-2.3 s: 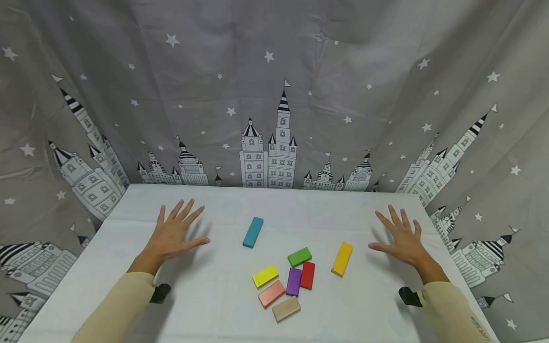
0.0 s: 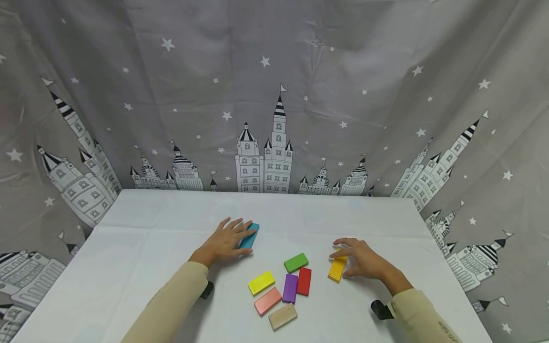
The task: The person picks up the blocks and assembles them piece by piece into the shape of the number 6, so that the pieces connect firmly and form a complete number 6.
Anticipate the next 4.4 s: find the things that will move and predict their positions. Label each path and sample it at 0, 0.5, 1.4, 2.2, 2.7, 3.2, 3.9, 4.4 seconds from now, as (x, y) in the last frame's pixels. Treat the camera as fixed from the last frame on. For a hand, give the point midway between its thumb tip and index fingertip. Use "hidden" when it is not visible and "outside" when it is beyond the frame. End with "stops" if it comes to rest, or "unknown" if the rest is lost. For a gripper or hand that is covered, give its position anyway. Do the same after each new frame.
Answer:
orange-yellow block: (338, 266) (337, 266) (333, 255) (313, 236) (297, 226) (284, 219) (268, 214) (263, 215)
right hand: (325, 266) (325, 268) (321, 255) (303, 237) (288, 226) (276, 220) (259, 216) (254, 216)

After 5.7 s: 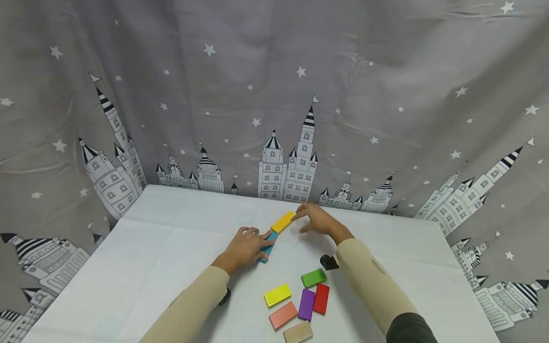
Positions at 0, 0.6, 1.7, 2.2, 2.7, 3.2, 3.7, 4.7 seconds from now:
green block: (314, 278) (314, 278) (313, 279) (311, 277) (306, 276) (290, 272) (276, 269) (272, 268)
right hand: (286, 226) (298, 261) (298, 283) (294, 282) (289, 279) (273, 275) (259, 273) (254, 271)

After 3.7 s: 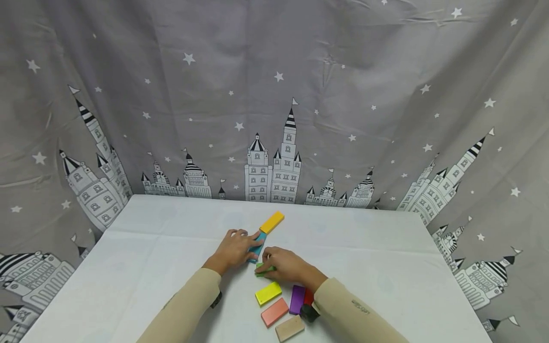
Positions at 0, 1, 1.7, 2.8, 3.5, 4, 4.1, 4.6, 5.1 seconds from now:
purple block: (297, 300) (297, 300) (297, 300) (299, 303) (297, 299) (297, 289) (296, 288) (294, 281) (292, 276)
right hand: (250, 274) (244, 272) (244, 272) (284, 307) (281, 304) (280, 293) (280, 290) (278, 283) (276, 277)

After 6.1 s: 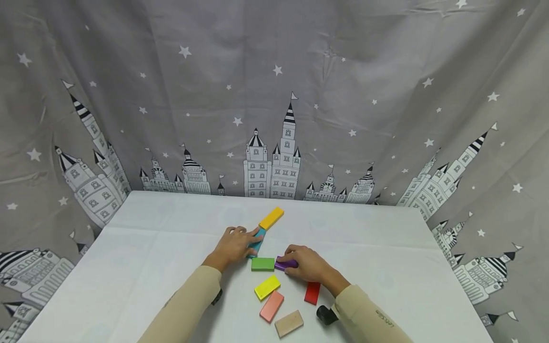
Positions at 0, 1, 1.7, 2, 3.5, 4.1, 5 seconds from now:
red block: (312, 292) (312, 292) (313, 291) (314, 291) (316, 288) (310, 279) (308, 277)
right hand: (270, 265) (281, 267) (300, 299) (302, 299) (298, 288) (293, 277) (290, 273)

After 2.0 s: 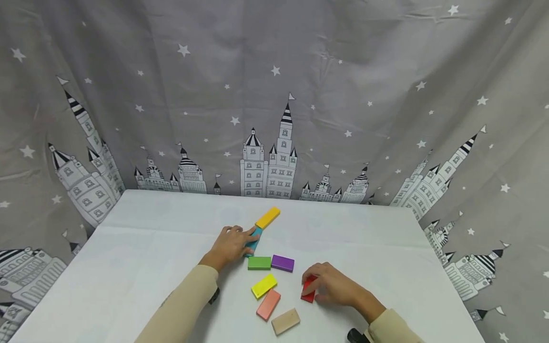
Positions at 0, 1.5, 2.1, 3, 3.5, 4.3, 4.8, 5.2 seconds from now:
red block: (310, 289) (312, 286) (306, 277) (305, 275) stops
right hand: (298, 297) (294, 287) (289, 276) (286, 272) (290, 277) (289, 278) (286, 286) (273, 319)

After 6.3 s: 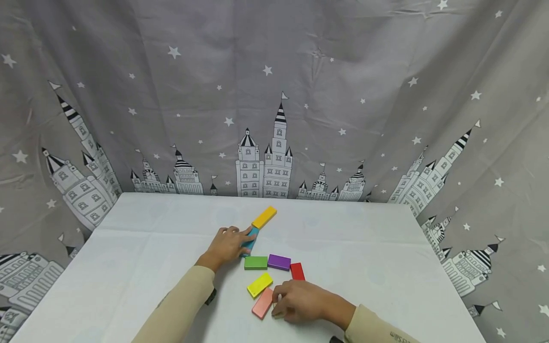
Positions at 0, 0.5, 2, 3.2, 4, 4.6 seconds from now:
salmon pink block: (263, 303) (263, 303) (262, 306) (253, 309) (257, 304) (259, 302)
right hand: (267, 316) (269, 304) (251, 307) (237, 310) (240, 307) (243, 306)

